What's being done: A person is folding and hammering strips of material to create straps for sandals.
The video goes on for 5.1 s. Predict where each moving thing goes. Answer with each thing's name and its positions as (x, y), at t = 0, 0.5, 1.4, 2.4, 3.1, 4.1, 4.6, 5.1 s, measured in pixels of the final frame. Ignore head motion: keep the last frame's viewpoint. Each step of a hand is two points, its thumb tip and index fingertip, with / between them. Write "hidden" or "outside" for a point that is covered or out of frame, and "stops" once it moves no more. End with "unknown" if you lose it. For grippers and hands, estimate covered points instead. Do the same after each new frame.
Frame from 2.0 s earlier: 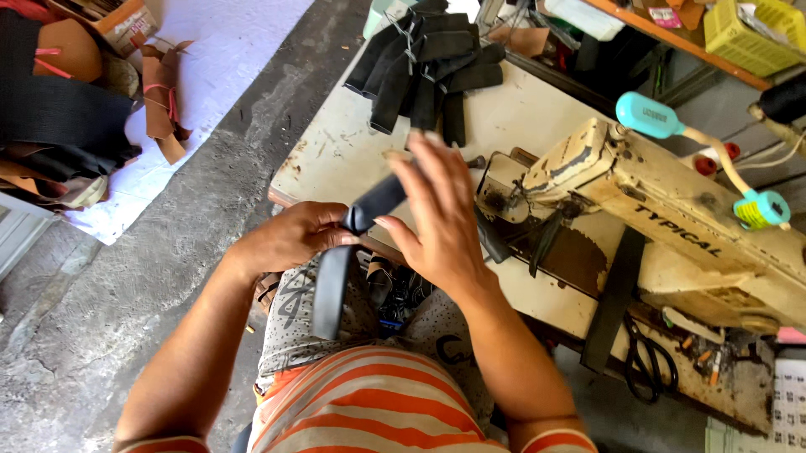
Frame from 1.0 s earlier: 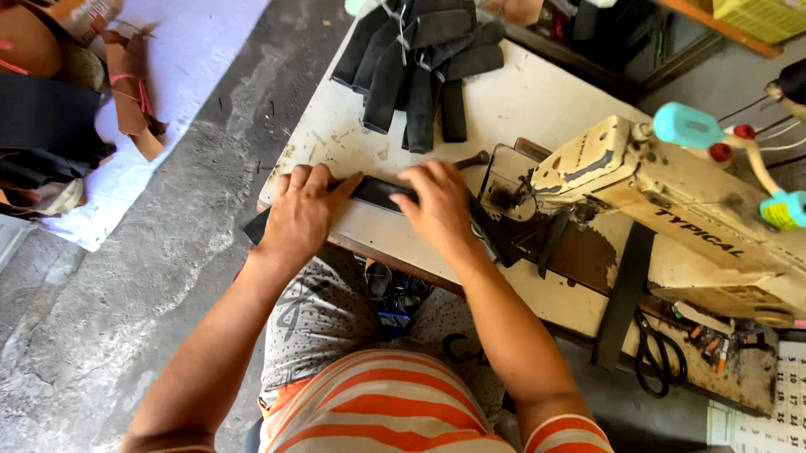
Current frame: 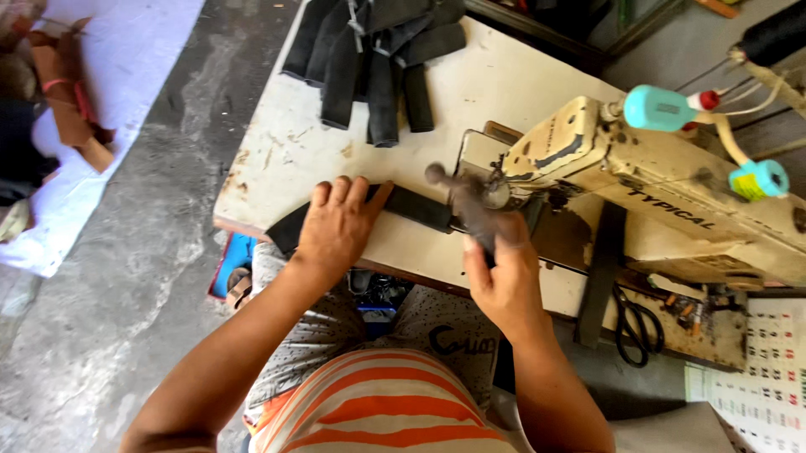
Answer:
black folded strap: (361, 198) (362, 197) (361, 194) (360, 194) (352, 198) (343, 200) stops
hammer with black handle: (476, 216) (436, 165) (440, 166) (446, 183) (427, 203) (406, 207) (417, 200) (411, 200)
left hand: (359, 212)/(385, 192) (385, 241)/(370, 195) (370, 239)/(371, 188) (381, 228)/(388, 184) (384, 236)/(370, 195) (370, 250)/(352, 196) (369, 247)/(356, 192) (371, 244)/(358, 199)
right hand: (474, 243)/(482, 221) (437, 189)/(450, 161) (359, 250)/(380, 184) (438, 212)/(441, 193) (429, 225)/(436, 226) (410, 233)/(420, 234) (416, 221)/(429, 216) (418, 221)/(427, 224)

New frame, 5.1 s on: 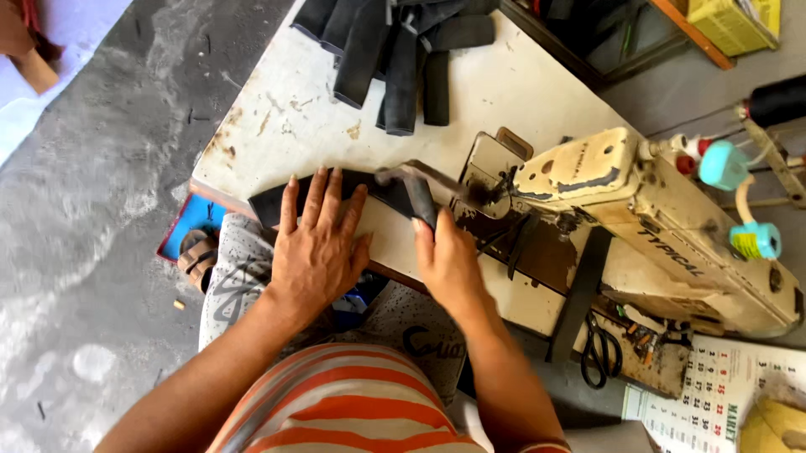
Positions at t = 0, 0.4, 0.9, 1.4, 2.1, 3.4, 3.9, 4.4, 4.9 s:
black folded strap: (343, 187) (343, 185) (339, 192) (344, 192) (360, 197) (370, 241) (366, 255) (371, 254) (395, 275)
hammer with black handle: (422, 201) (437, 184) (404, 195) (387, 196) (473, 178) (465, 203) stops
left hand: (369, 241)/(364, 190) (369, 238)/(362, 187) (369, 237)/(364, 189) (369, 243)/(365, 190) (374, 214)/(379, 195) (384, 230)/(381, 219) (361, 264)/(366, 226) (351, 254)/(364, 241) (374, 276)/(391, 264)
right hand: (426, 226)/(432, 229) (421, 215)/(423, 216) (399, 216)/(403, 222) (382, 218)/(398, 214) (469, 210)/(488, 172) (379, 251)/(365, 256) (382, 255)/(381, 263) (441, 268)/(436, 250) (417, 286)/(415, 257)

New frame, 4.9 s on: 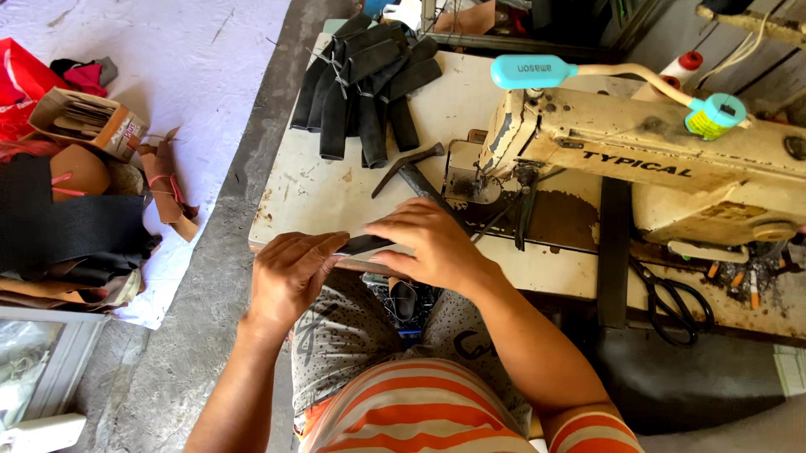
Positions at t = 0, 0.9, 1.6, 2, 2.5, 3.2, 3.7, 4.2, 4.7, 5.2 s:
black folded strap: (353, 247) (324, 251) (338, 278) (347, 285) (338, 273) (334, 275) (315, 267) (335, 258) (326, 257) (362, 278)
left hand: (337, 250)/(345, 239) (307, 259)/(311, 248) (322, 282)/(332, 267) (326, 290)/(337, 278) (312, 277)/(324, 268) (337, 281)/(339, 266) (326, 268)/(329, 264) (336, 262)/(329, 260) (331, 255)/(327, 252) (344, 281)/(360, 266)
right hand: (374, 252)/(364, 231) (402, 238)/(401, 215) (387, 281)/(379, 238) (371, 283)/(357, 274) (384, 274)/(368, 270) (345, 273)/(350, 273) (381, 255)/(375, 234) (351, 261)/(344, 244) (363, 243)/(360, 223) (363, 286)/(358, 271)

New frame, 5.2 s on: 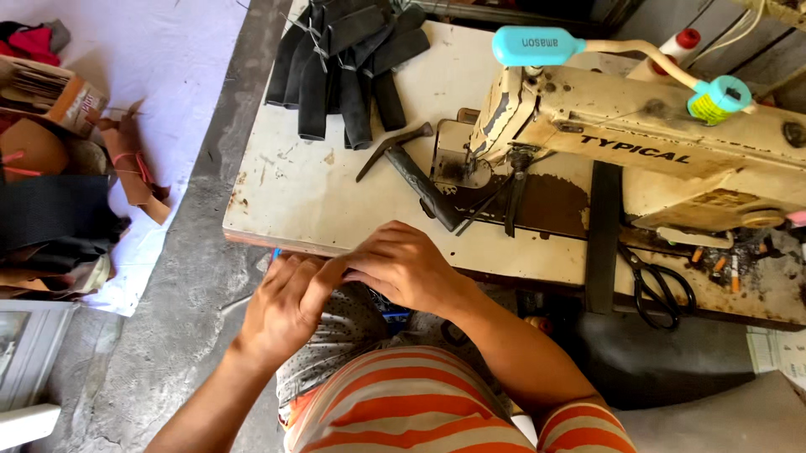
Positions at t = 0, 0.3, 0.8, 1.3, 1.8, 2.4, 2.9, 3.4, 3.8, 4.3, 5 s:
black folded strap: (345, 271) (363, 213) (331, 232) (367, 264) (331, 291) (334, 282) (355, 228) (348, 242) (326, 225) (385, 294) (371, 232)
thin gray tie string: hidden hidden hidden hidden hidden hidden hidden (354, 236) (349, 235) (381, 259) (347, 248)
left hand: (325, 274)/(342, 257) (333, 258)/(320, 245) (328, 240)/(326, 254) (369, 280)/(370, 264) (321, 302)/(329, 299) (325, 294)/(328, 284) (349, 247)/(348, 238) (359, 259)/(359, 239) (316, 218)/(327, 241) (374, 273)/(375, 281) (358, 226)/(360, 229)
right hand: (345, 279)/(340, 263) (375, 234)/(369, 226) (350, 268)/(342, 231) (377, 261)/(376, 261) (524, 214)/(515, 208) (497, 197)/(503, 200) (433, 251)/(423, 245) (355, 241)/(358, 239) (366, 242)/(366, 246) (386, 224)/(394, 234) (346, 269)/(345, 270)

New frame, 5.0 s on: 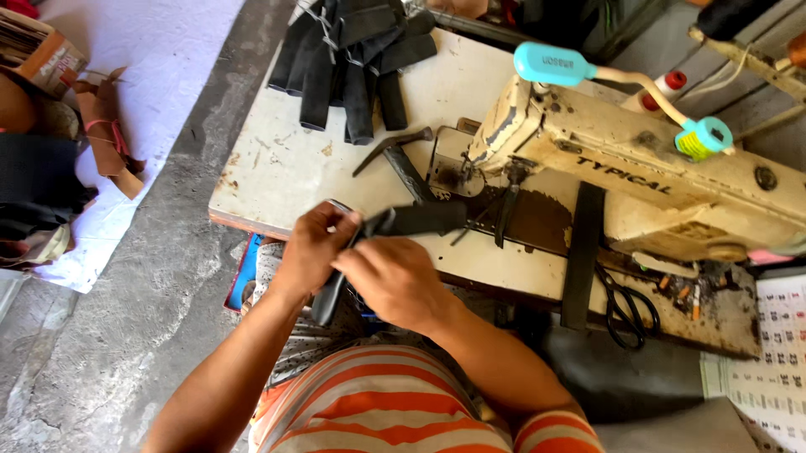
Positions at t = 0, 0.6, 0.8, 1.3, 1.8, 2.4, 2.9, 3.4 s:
black folded strap: (366, 229) (368, 258) (371, 280) (365, 250) (364, 243) (328, 237) (302, 223) (301, 224)
thin gray tie string: (344, 242) (352, 253) (373, 245) (353, 238) (358, 243) (326, 227) (294, 224) (295, 219)
left hand: (355, 221)/(356, 224) (347, 221)/(346, 233) (370, 263)/(367, 274) (358, 226)/(364, 240) (351, 226)/(359, 239) (321, 228)/(318, 228) (291, 220)/(285, 220) (298, 221)/(291, 218)
right hand: (344, 262)/(343, 262) (381, 244)/(384, 252) (382, 224)/(385, 231) (351, 254)/(347, 256) (374, 251)/(372, 252) (331, 224)/(329, 226) (306, 219)/(305, 219) (301, 212)/(300, 211)

